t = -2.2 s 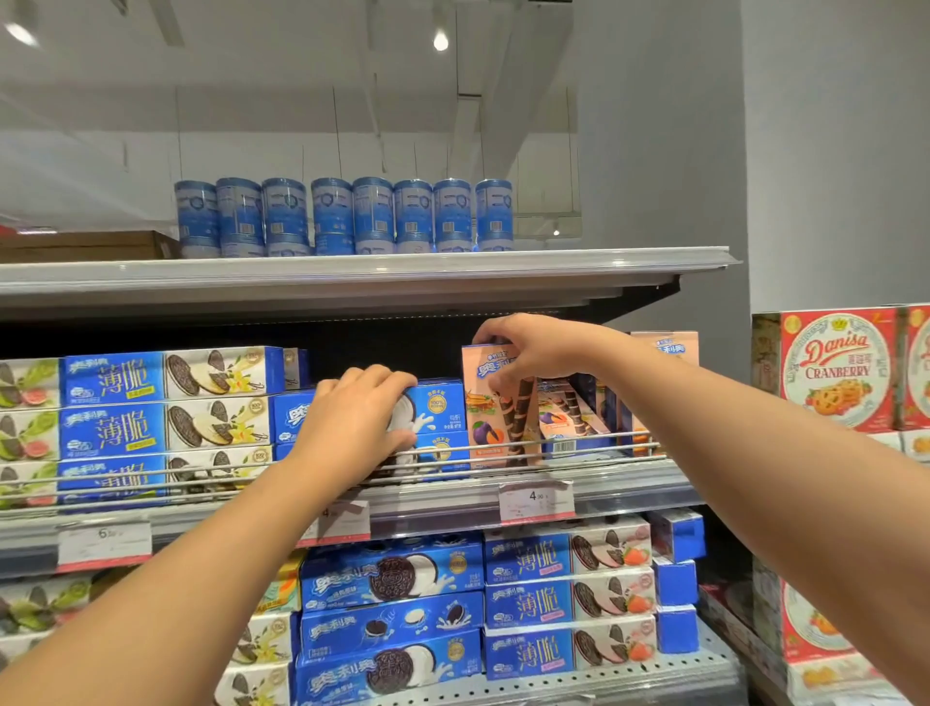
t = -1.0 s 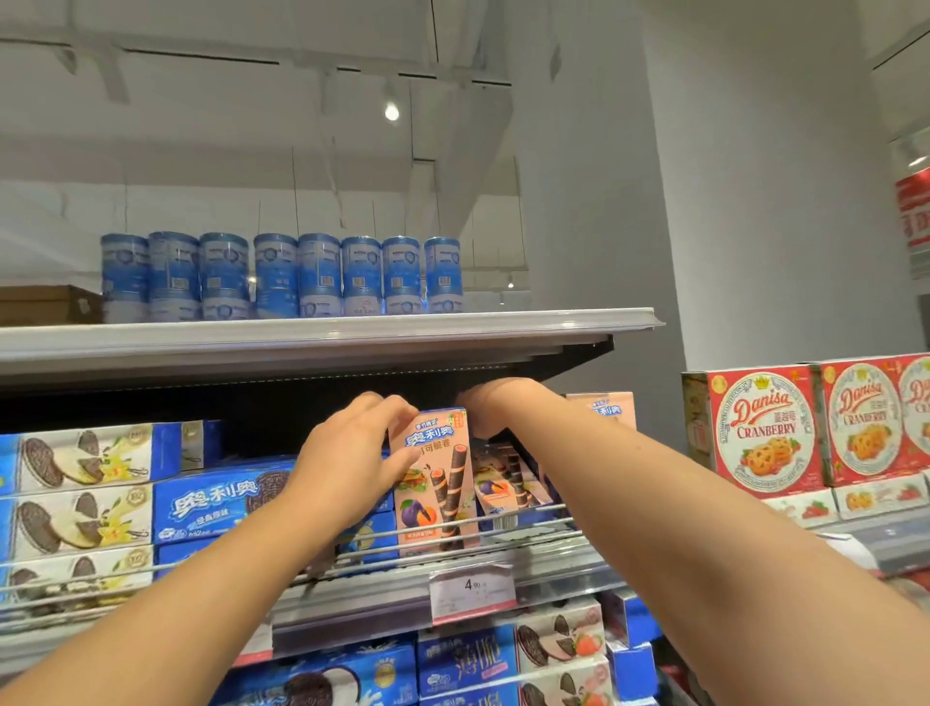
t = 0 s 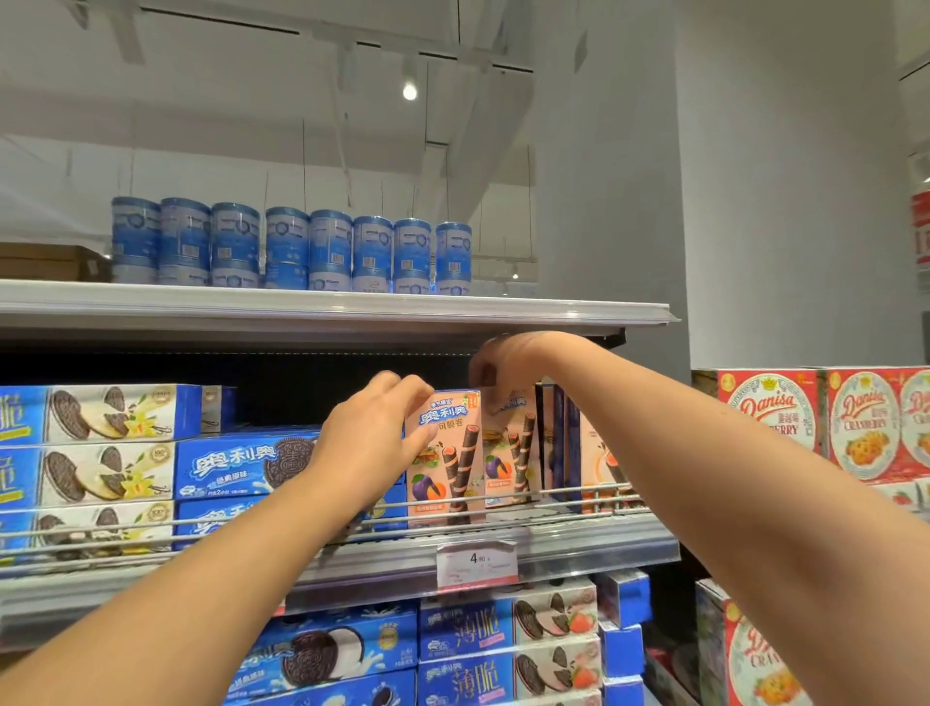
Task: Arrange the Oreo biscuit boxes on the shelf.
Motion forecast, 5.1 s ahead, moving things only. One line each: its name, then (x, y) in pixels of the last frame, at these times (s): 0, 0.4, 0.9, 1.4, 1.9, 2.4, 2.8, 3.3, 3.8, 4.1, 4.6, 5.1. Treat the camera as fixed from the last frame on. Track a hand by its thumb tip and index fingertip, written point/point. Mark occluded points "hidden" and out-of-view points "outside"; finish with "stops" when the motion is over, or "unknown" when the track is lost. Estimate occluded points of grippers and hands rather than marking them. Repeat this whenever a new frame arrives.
peach and blue Oreo wafer roll box: hidden hidden hidden hidden hidden hidden outside outside outside outside (591, 595) (551, 403)
left hand: (439, 423)/(431, 385) (438, 424)/(430, 383) (436, 428)/(429, 388) (437, 426)/(427, 385) (438, 425)/(429, 386) (419, 449)/(411, 396) outside outside outside outside (395, 537)/(395, 509) (457, 417)/(456, 363)
right hand: (492, 408)/(478, 391) (496, 409)/(478, 388) (495, 408)/(484, 385) (499, 415)/(486, 389) (502, 413)/(485, 377) (499, 397)/(486, 358) outside outside outside outside (666, 583)/(650, 514) (578, 371)/(571, 339)

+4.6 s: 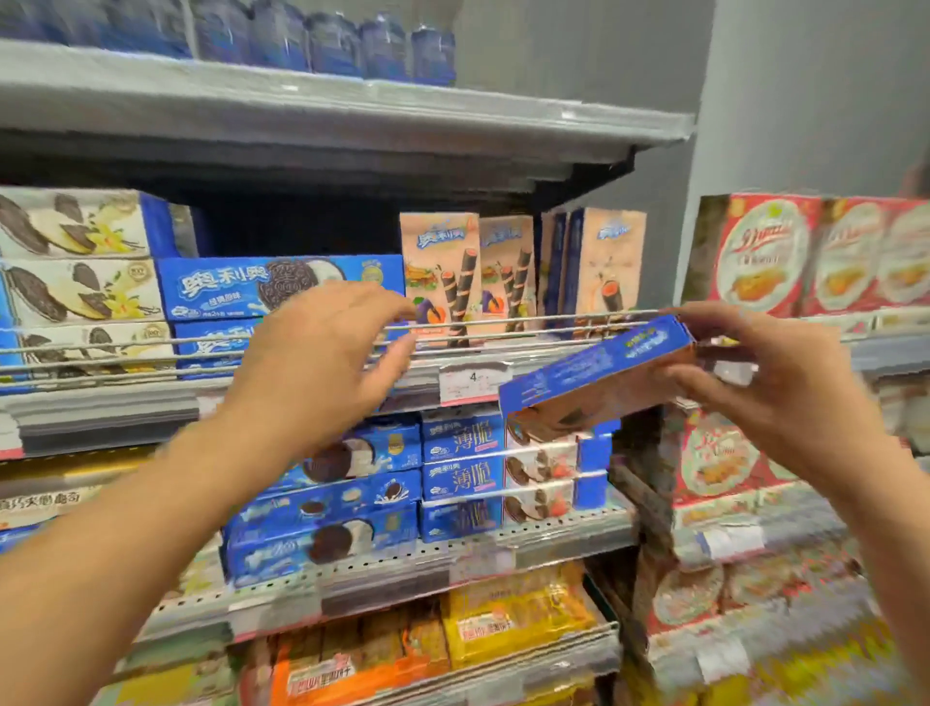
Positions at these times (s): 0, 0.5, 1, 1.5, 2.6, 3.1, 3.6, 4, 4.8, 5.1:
peach and blue Oreo wafer roll box: (599, 378) (568, 209) (557, 264) (544, 274) (544, 272) (544, 272) (544, 272) (544, 272) hidden hidden
peach and blue Oreo wafer roll box: (607, 271) (607, 271) (607, 271) (607, 271) (616, 271) (616, 269) (644, 257) (644, 257) hidden hidden
left hand: (409, 339)/(404, 318) (459, 237)/(456, 178) (467, 237)/(452, 202) (473, 237)/(461, 204) (475, 234)/(456, 198) (476, 234)/(458, 194) (442, 310)/(434, 268) (282, 463)/(262, 396) outside outside
right hand: (666, 369)/(658, 313) (597, 176)/(593, 138) (556, 208)/(529, 186) (514, 223)/(502, 199) (601, 218)/(585, 208) (585, 221)/(580, 211) (574, 306)/(567, 289) (385, 486)/(354, 423) (283, 515)/(301, 428) (98, 550)/(98, 496)

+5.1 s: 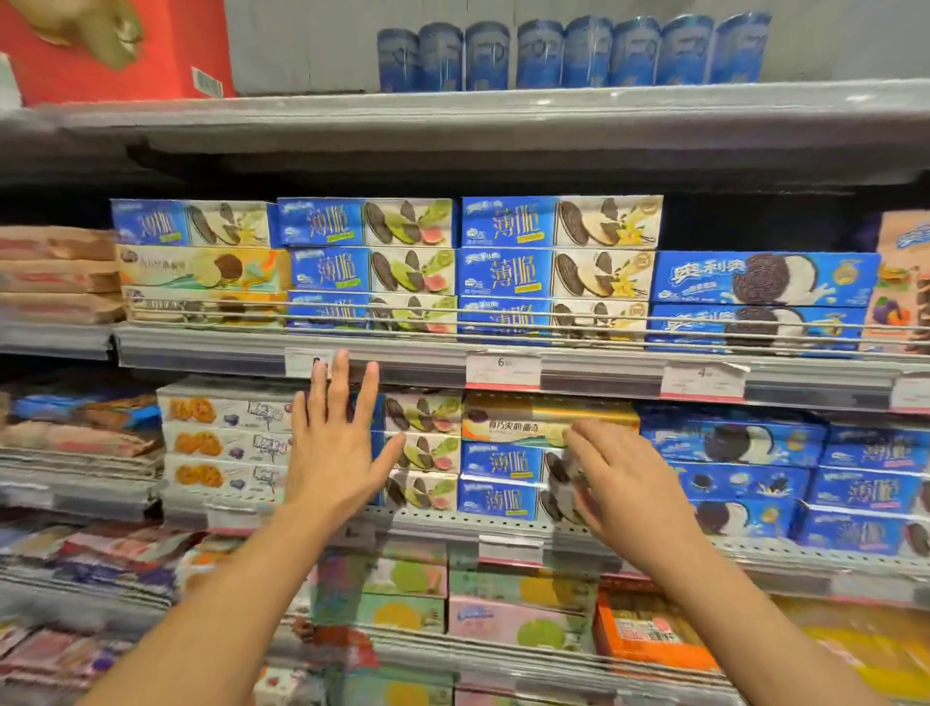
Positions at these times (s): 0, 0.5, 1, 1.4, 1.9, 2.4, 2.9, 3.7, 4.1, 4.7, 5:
yellow sandwich cookie box: (549, 422) (549, 421) (534, 434) (455, 437) (279, 327) (264, 285) (234, 252) (157, 222) (56, 211) (200, 228) (215, 234)
blue and white vanilla Oreo Thins box: (193, 223) (193, 223) (193, 223) (193, 223) (193, 223) (193, 224) (22, 226) outside (34, 298) (278, 330) (321, 344)
left hand: (400, 433)/(367, 369) (401, 433)/(367, 370) (386, 421)/(368, 363) (315, 354)/(327, 334) (198, 248)/(165, 170) (198, 254)/(184, 193) (3, 270)/(11, 235) outside (21, 345)/(15, 298) (145, 214)/(155, 173) (205, 223)/(204, 198)
right hand: (583, 477)/(578, 436) (562, 463)/(563, 426) (564, 475)/(563, 425) (477, 489)/(490, 429) (289, 387)/(332, 332) (296, 351)/(316, 283) (296, 293)/(283, 237) (168, 240)/(173, 210) (77, 266)/(126, 237) (327, 347)/(361, 307) (372, 362)/(401, 322)

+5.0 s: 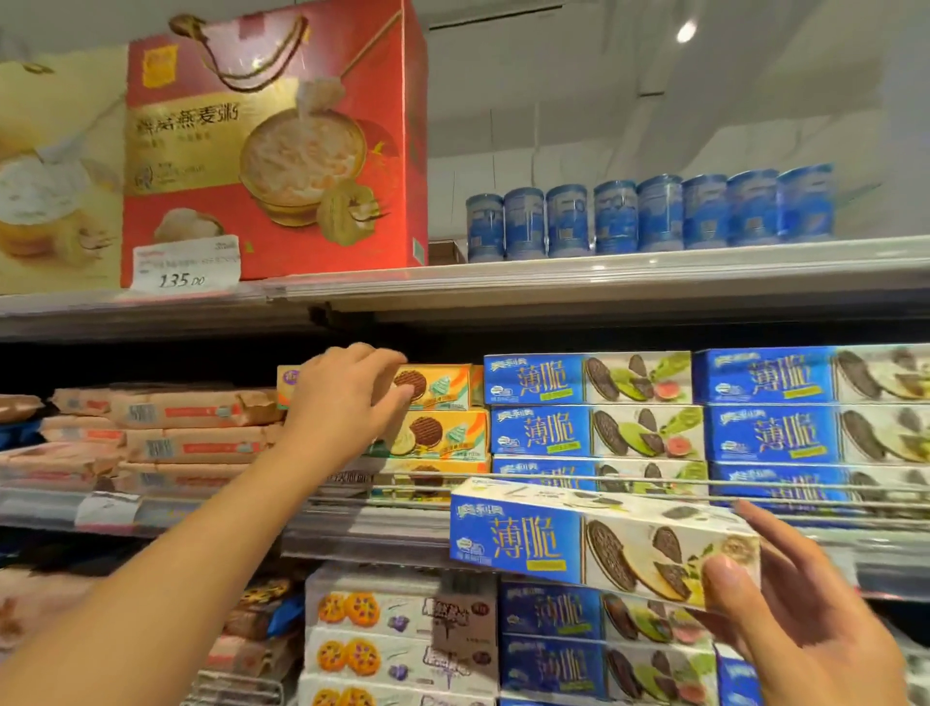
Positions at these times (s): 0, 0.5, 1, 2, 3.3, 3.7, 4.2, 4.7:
yellow sandwich cookie box: (375, 387) (387, 387) (383, 368) stops
blue and white vanilla Oreo Thins box: (602, 543) (633, 544) (685, 549) (691, 625) (877, 652) (869, 642) (864, 640) (837, 629)
left hand: (410, 386)/(402, 358) (456, 370)/(450, 331) (572, 376)/(569, 326) (561, 585)/(560, 541) (805, 695)/(741, 608) (804, 697)/(735, 611) (673, 673)/(640, 594) (676, 665)/(649, 594)
right hand: (712, 581)/(727, 517) (744, 589)/(771, 521) (823, 601)/(852, 525) (845, 666)/(854, 605) outside outside (842, 661)/(844, 606) (800, 653)/(805, 605)

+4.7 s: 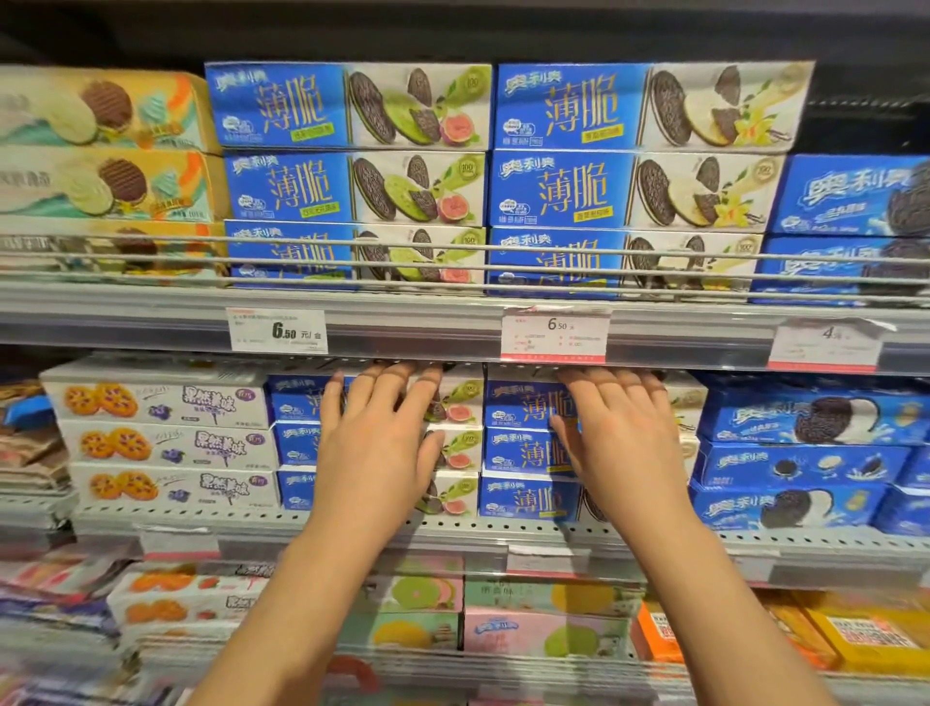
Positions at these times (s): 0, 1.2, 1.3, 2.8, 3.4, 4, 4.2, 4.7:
green biscuit box with yellow fruit picture: (549, 597) (549, 597) (549, 597) (556, 602) outside (377, 676) (373, 676) (359, 705)
pink biscuit box with lime picture: (400, 592) (400, 592) (400, 592) (400, 592) (400, 592) (405, 579) (402, 584) (280, 651)
left hand: (439, 434)/(427, 376) (347, 426)/(344, 362) (339, 431)/(340, 379) (396, 552)/(384, 535) (274, 657)/(265, 609) (299, 609)/(280, 550) (305, 609)/(280, 573) (155, 676)/(154, 632)
right hand: (560, 421)/(576, 382) (449, 428)/(458, 365) (456, 437)/(460, 381) (613, 617)/(638, 596) outside/(599, 688) (419, 698)/(426, 611) (416, 701)/(427, 596) outside/(419, 621)

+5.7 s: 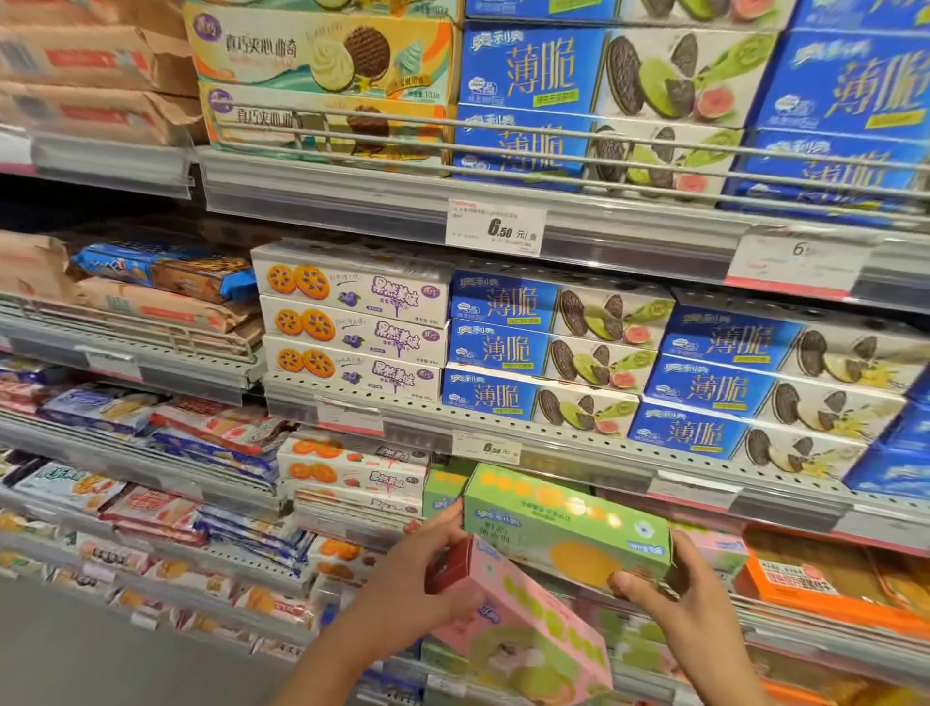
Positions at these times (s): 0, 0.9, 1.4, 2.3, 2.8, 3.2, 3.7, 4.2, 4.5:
green biscuit box with yellow fruit picture: (567, 530) (567, 516) (541, 494) (514, 485) stops
pink biscuit box with lime picture: (520, 626) (489, 601) (478, 583) (464, 577) (466, 579) (525, 608) (686, 625) (792, 616) (844, 642)
left hand: (490, 591)/(483, 539) (488, 577)/(467, 548) (468, 548)/(447, 534) (463, 548)/(446, 523) (466, 551)/(445, 537) (487, 566)/(477, 539) (617, 580)/(623, 541) (664, 558)/(678, 513) (662, 565)/(671, 535)
right hand: (609, 588)/(631, 532) (607, 555)/(633, 517) (587, 512)/(610, 523) (568, 500)/(593, 511) (571, 505)/(598, 510) (624, 642)/(640, 586) outside/(842, 663) outside outside

